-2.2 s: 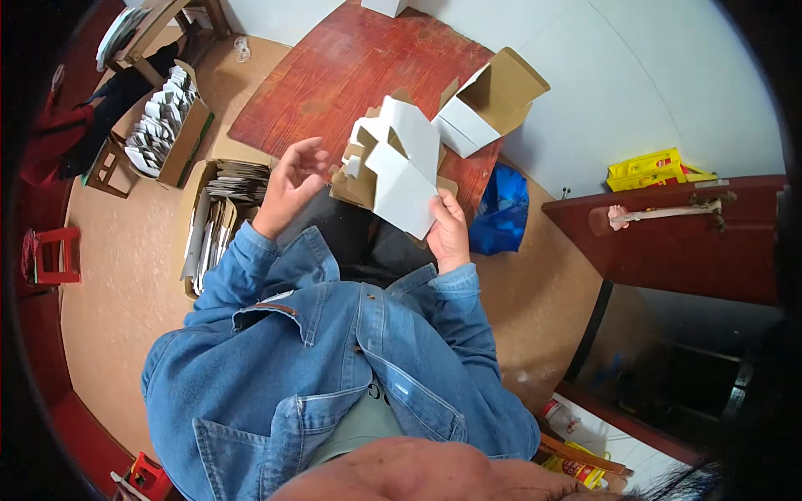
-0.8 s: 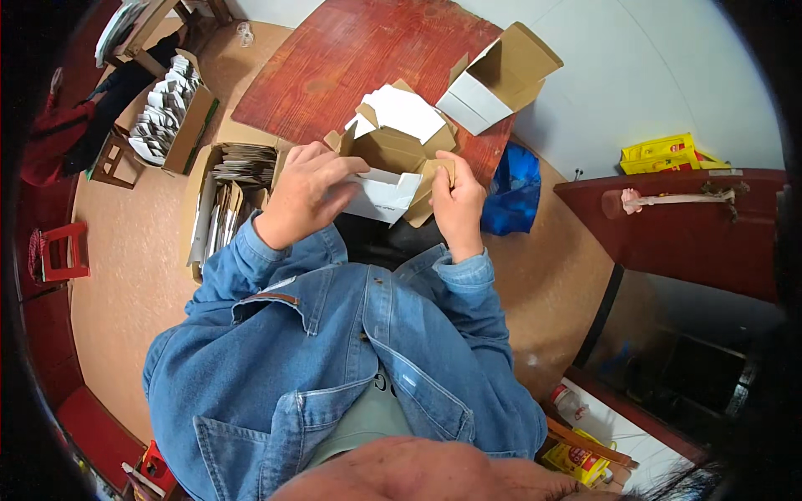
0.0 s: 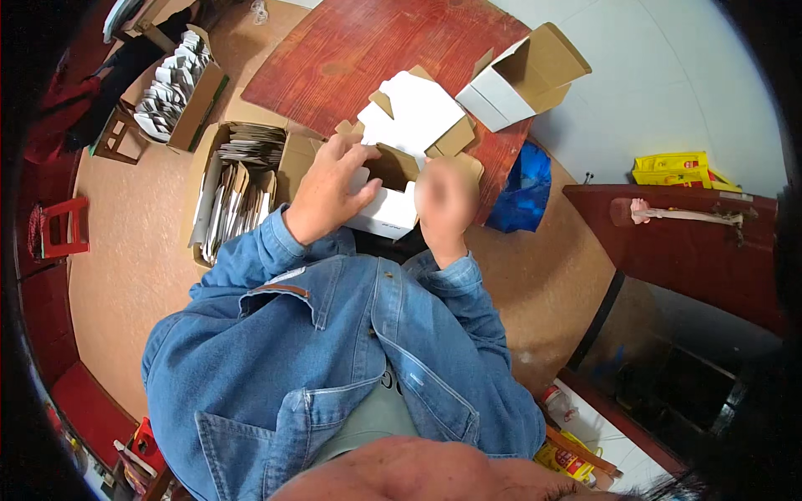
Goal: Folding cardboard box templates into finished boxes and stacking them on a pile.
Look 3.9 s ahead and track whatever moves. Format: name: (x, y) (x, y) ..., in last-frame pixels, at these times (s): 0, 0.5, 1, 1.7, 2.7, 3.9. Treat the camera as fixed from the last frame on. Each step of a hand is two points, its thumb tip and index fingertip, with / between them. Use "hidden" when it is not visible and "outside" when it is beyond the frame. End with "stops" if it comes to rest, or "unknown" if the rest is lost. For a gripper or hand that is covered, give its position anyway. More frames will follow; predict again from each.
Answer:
white cardboard box with brown interior: (386, 192) (383, 195) (382, 208) (381, 212) (381, 209) (381, 173)
left hand: (377, 188)/(374, 154) (377, 194)/(372, 144) (369, 244)/(379, 178) (368, 243)/(382, 181) (361, 238)/(369, 177) (316, 134)/(352, 140)
right hand: (428, 178)/(431, 160) (399, 196)/(409, 176) (403, 188)/(411, 161) (417, 189)/(406, 179) (398, 208)/(396, 180) (438, 169)/(427, 169)

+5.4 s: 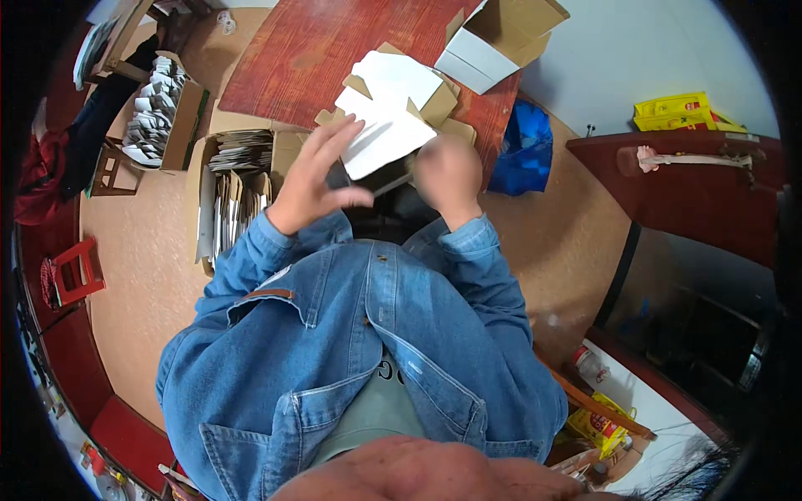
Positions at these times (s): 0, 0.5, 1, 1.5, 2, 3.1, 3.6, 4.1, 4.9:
white cardboard box with brown interior: (386, 150) (378, 129) (574, 77) (543, 16) (522, 20) stops
white cardboard box with brown interior: (399, 83) (399, 83) (399, 83) (399, 83) (399, 83) (397, 110) (407, 115) (406, 152) (409, 162)
left hand: (373, 206)/(363, 128) (330, 103)/(343, 102) (411, 41)/(409, 39) (461, 5)/(452, 13) (463, 7)/(457, 18) (350, 119)/(339, 113) (342, 126)/(332, 93) (388, 196)/(368, 91) (370, 186)/(381, 177)
right hand: (427, 149)/(428, 137) (424, 181)/(435, 157) (549, 131)/(554, 125) (536, 49)/(540, 44) (520, 48)/(524, 44) (425, 149)/(437, 148) (444, 136)/(434, 131) (439, 166)/(424, 164) (421, 171)/(429, 144)

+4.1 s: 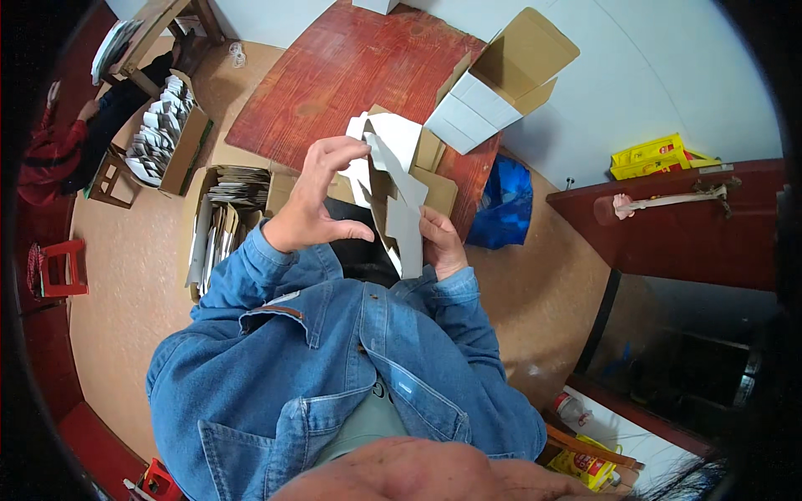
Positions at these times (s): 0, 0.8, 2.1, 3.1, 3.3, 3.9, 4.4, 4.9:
white cardboard box with brown interior: (393, 200) (395, 209) (382, 180) (368, 185) (366, 187) (375, 188) (367, 188) (368, 199)
left hand: (376, 239)/(365, 147) (360, 230)/(370, 223) (378, 222)/(366, 189) (388, 213)/(372, 154) (386, 197)/(374, 172) (391, 205)/(378, 171) (381, 220)/(376, 177) (379, 217)/(371, 171)
right hand: (422, 217)/(408, 215) (405, 220)/(414, 196) (420, 182)/(430, 157) (398, 192)/(412, 166) (386, 200)/(398, 168) (410, 158)/(411, 154) (406, 171)/(396, 156) (394, 201)/(391, 171)

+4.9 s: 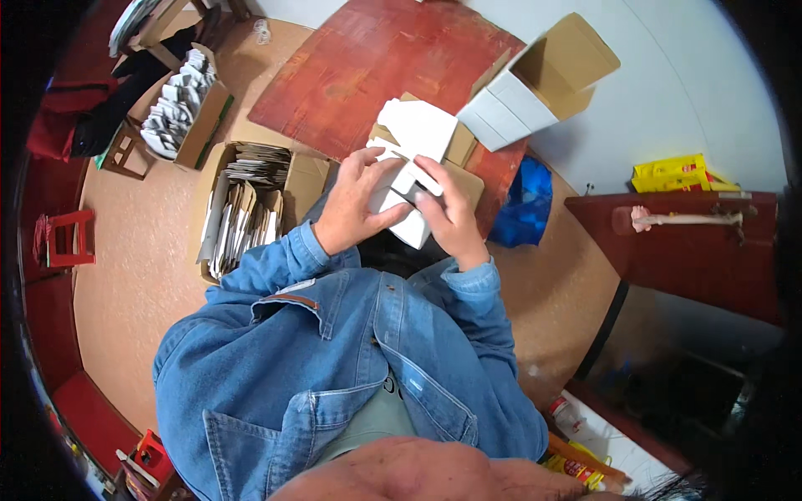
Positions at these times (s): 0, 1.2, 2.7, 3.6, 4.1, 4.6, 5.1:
white cardboard box with brown interior: (406, 195) (411, 206) (382, 213) (427, 183) (425, 175) (427, 173) (437, 170)
left hand: (405, 209)/(401, 161) (400, 226)/(389, 174) (357, 230)/(350, 168) (399, 165)/(412, 143) (393, 226)/(397, 201) (408, 181)/(410, 178) (415, 171)/(415, 157)
right hand: (423, 194)/(422, 164) (418, 203)/(431, 167) (422, 189)/(425, 181) (412, 250)/(459, 183) (459, 182)/(459, 178) (455, 178)/(457, 174) (466, 173)/(469, 165)

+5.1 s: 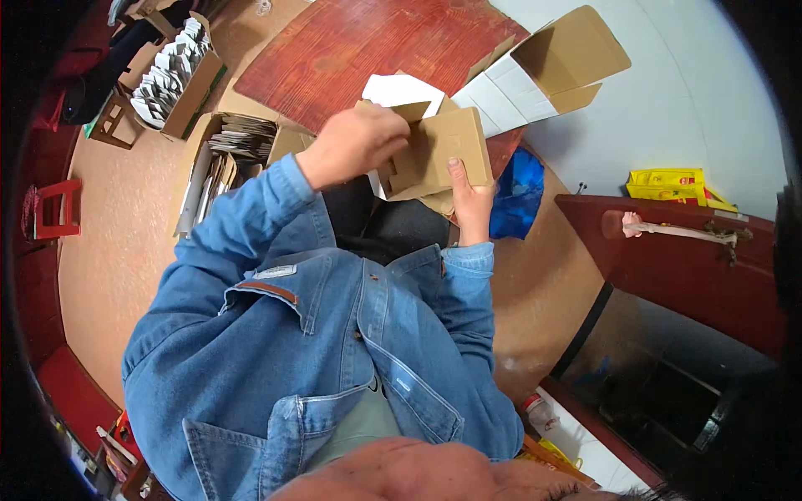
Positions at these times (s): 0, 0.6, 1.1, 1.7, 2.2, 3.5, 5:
white cardboard box with brown interior: (424, 153) (406, 146) (406, 147) (420, 150) (415, 151) (413, 156) (591, 57)
left hand: (400, 152)/(401, 137) (365, 123)/(359, 117) (357, 130)/(352, 140) (370, 124)/(368, 143) (368, 126)/(366, 144) (366, 133)/(366, 151) (526, 25)/(513, 26)
right hand: (454, 158)/(459, 151) (454, 190)/(470, 173) (408, 191)/(410, 184) (421, 196)/(423, 191) (419, 199)/(420, 194) (414, 204)/(418, 199) (585, 92)/(593, 92)

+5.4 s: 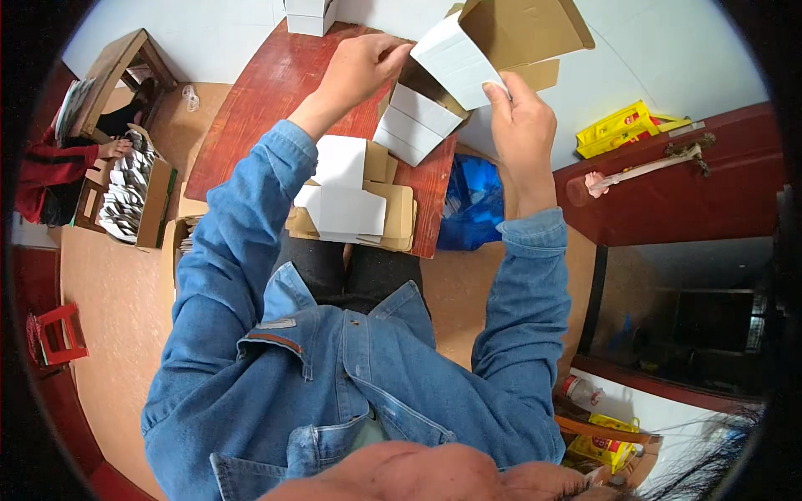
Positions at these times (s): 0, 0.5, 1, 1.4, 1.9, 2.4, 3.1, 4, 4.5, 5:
white cardboard box with brown interior: (482, 50) (479, 57) (462, 60) stops
white cardboard box with brown interior: (347, 190) (347, 190) (347, 190) (347, 190) (347, 190) (324, 196) (331, 231) (319, 260) stops
left hand: (411, 54)/(397, 55) (414, 54)/(412, 50) (407, 52)/(400, 52) (390, 57)/(385, 57) (296, 178)/(289, 177) (265, 216)/(268, 201) (298, 267)/(302, 260) (314, 270)/(305, 260) (318, 268)/(299, 251) (305, 259)/(284, 232)
right hand: (490, 85)/(494, 82) (487, 91)/(494, 86) (467, 90)/(477, 89) (467, 91)/(476, 84) (441, 178)/(448, 172) (373, 207)/(366, 207) (376, 238)/(365, 231) (358, 224)/(351, 216) (353, 224)/(344, 216) (345, 230)/(339, 220)

